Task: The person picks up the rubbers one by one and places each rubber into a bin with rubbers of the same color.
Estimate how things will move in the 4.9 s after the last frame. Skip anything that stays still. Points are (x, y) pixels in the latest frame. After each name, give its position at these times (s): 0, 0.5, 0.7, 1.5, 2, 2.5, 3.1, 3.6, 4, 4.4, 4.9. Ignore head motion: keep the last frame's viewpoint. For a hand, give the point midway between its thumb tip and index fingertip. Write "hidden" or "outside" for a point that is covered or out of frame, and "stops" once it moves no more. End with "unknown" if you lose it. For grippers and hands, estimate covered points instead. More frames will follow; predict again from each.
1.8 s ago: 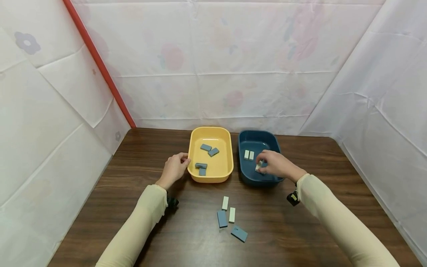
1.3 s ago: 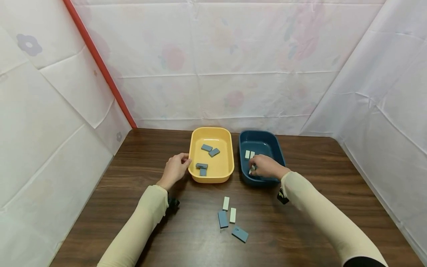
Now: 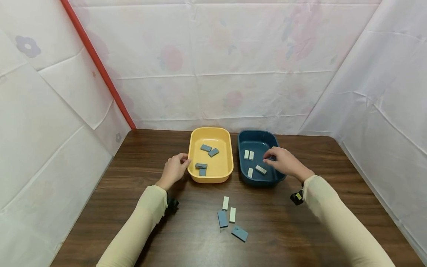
blue-grey rubber: (223, 219) (223, 219) (223, 219) (223, 219) (223, 219) (223, 219) (223, 219) (223, 219) (222, 220) (223, 215) (218, 190)
left hand: (183, 158) (183, 158) (182, 158) (204, 176) (218, 208) (220, 224) (218, 224) (220, 224) (219, 226) (220, 219) (215, 194)
right hand: (259, 162) (278, 162) (280, 165) (280, 168) stops

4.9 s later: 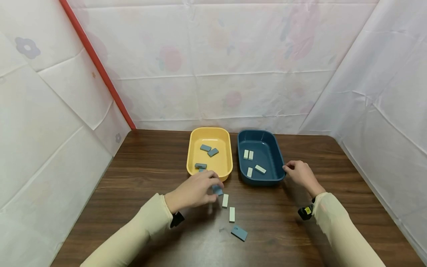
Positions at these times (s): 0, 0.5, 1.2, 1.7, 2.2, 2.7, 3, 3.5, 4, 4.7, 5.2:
blue-grey rubber: (218, 190) (208, 165) (210, 162) (214, 169) stops
left hand: (214, 193) (206, 169) (208, 165) (211, 173) (210, 174) (211, 167) (209, 159) (202, 154) (189, 153) (184, 158) (184, 158)
right hand: (279, 168) (279, 168) (279, 168) (279, 169) (279, 168) (279, 168) (279, 168) (280, 168) (281, 169) (281, 168) (267, 166)

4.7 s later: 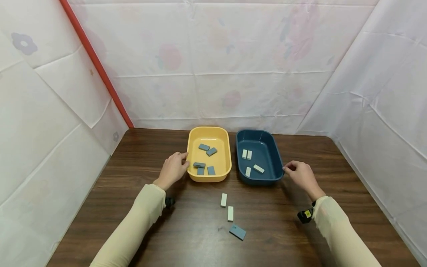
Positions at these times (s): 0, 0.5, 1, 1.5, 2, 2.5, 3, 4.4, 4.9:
white rubber: (230, 214) (230, 214) (230, 214) (230, 214) (230, 213) (231, 213) (234, 197) (258, 159) (258, 160)
right hand: (279, 168) (266, 166) (241, 182) (227, 204) (223, 216) (223, 217) (227, 201) (252, 159) (251, 163)

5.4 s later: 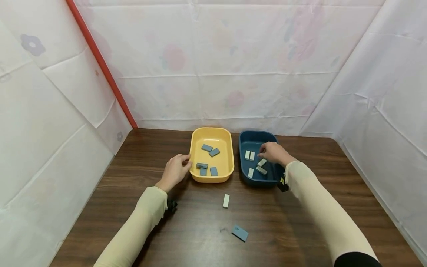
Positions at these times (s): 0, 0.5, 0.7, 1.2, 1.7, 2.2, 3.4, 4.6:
blue-grey rubber: (240, 234) (240, 234) (240, 234) (240, 234) (240, 234) (240, 234) (241, 234) (220, 166)
left hand: (185, 158) (185, 159) (185, 159) (185, 159) (185, 158) (211, 173) (235, 237) (213, 168)
right hand: (253, 156) (262, 153) (268, 156) (279, 165) (280, 168) stops

